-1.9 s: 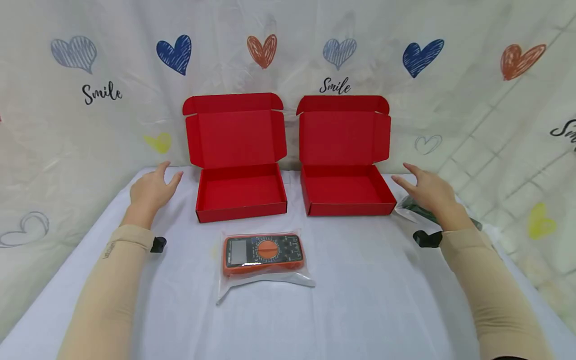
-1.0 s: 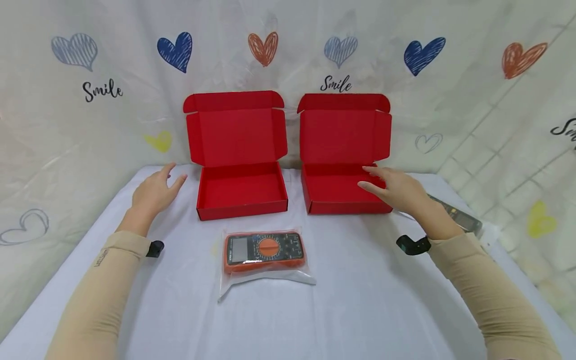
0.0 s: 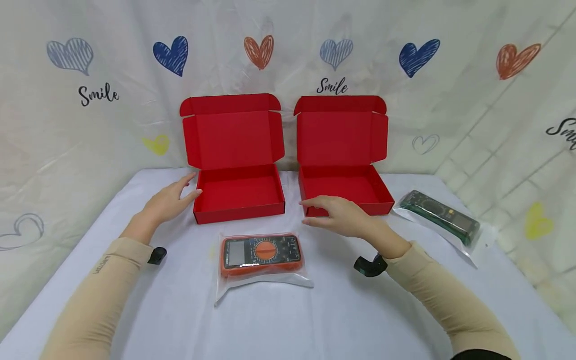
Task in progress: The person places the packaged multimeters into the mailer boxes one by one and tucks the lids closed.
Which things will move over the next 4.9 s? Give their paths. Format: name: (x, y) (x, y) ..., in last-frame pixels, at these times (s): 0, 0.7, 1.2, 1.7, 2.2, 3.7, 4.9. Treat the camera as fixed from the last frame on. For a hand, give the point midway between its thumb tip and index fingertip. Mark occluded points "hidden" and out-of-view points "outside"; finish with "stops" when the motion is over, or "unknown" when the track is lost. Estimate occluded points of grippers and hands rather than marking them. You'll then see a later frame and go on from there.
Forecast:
orange multimeter in plastic bag: (262, 255) (262, 255) (261, 256) (261, 255) (262, 255) (258, 224) (249, 190)
left hand: (205, 183) (207, 187) (210, 193) (210, 197) stops
right hand: (310, 215) (269, 248) (262, 261) (260, 259) (260, 258) (261, 226) (251, 191)

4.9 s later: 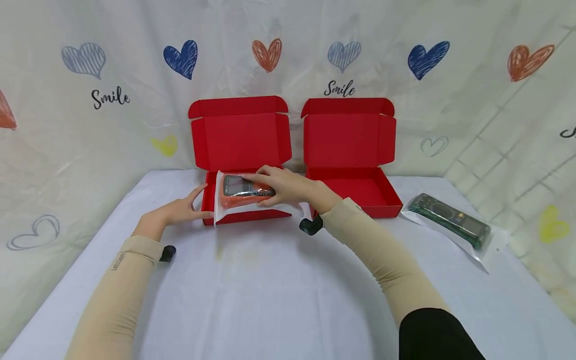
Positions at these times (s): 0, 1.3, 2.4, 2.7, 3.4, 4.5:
orange multimeter in plastic bag: (256, 192) (251, 182) (249, 183) (248, 185) (249, 193) (249, 197)
right hand: (259, 193) (253, 184) (250, 185) (250, 187) (250, 196) (249, 200)

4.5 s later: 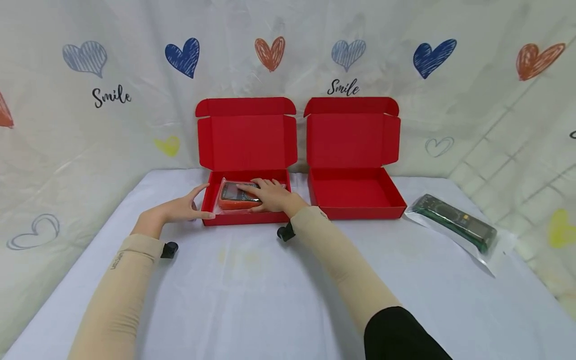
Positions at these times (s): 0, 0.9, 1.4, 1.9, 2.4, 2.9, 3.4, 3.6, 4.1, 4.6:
left hand: (217, 201) (218, 201) (217, 183) (215, 172) (205, 148) (200, 144) (209, 147) stops
right hand: (251, 200) (261, 184) (274, 169) (295, 156) (305, 153) (306, 151) (299, 147) (300, 146) (300, 150) (297, 154)

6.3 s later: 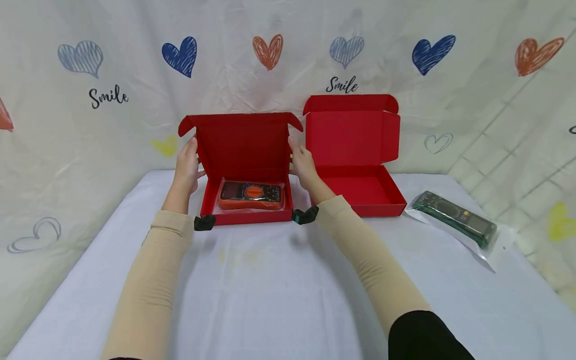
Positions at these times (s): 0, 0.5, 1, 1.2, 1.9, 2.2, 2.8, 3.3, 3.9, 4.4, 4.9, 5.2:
red mailer box: (246, 175) (246, 176) (246, 178) (246, 179) (246, 180) (245, 181) (245, 182) stops
right hand: (298, 138) (296, 139) (295, 144) (296, 145) (297, 148) (297, 150) (297, 153) (297, 151) (299, 139) (295, 143) (298, 153) (298, 156)

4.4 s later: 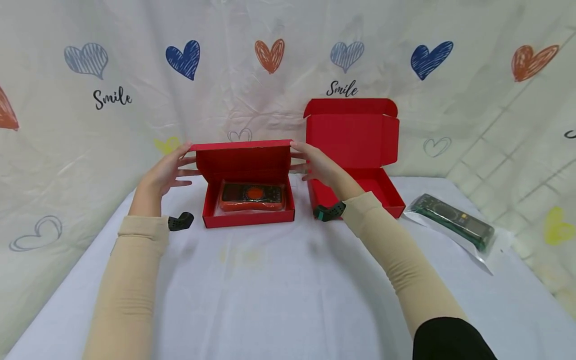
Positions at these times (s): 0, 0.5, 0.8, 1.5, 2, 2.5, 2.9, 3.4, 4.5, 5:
red mailer box: (247, 184) (247, 186) (247, 188) (246, 188) (245, 191) (245, 194) stops
left hand: (204, 144) (204, 153) (204, 156) (206, 161) (207, 169) (209, 175) (209, 182) (212, 191) (222, 196) (229, 197)
right hand: (296, 145) (299, 155) (299, 158) (297, 163) (294, 171) (294, 179) (293, 186) (292, 197) (283, 205) (280, 207)

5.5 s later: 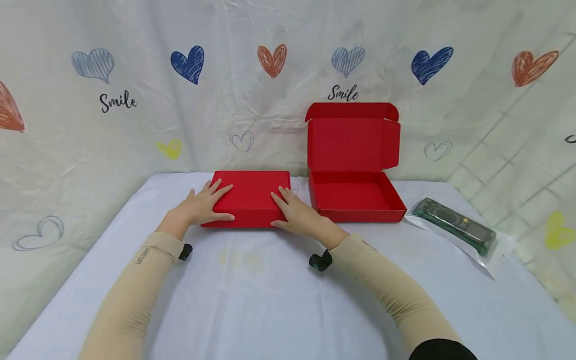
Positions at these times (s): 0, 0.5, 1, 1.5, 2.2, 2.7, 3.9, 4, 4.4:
right hand: (280, 211) (279, 214) (278, 213) (278, 213) (294, 211) (304, 220) (297, 222) stops

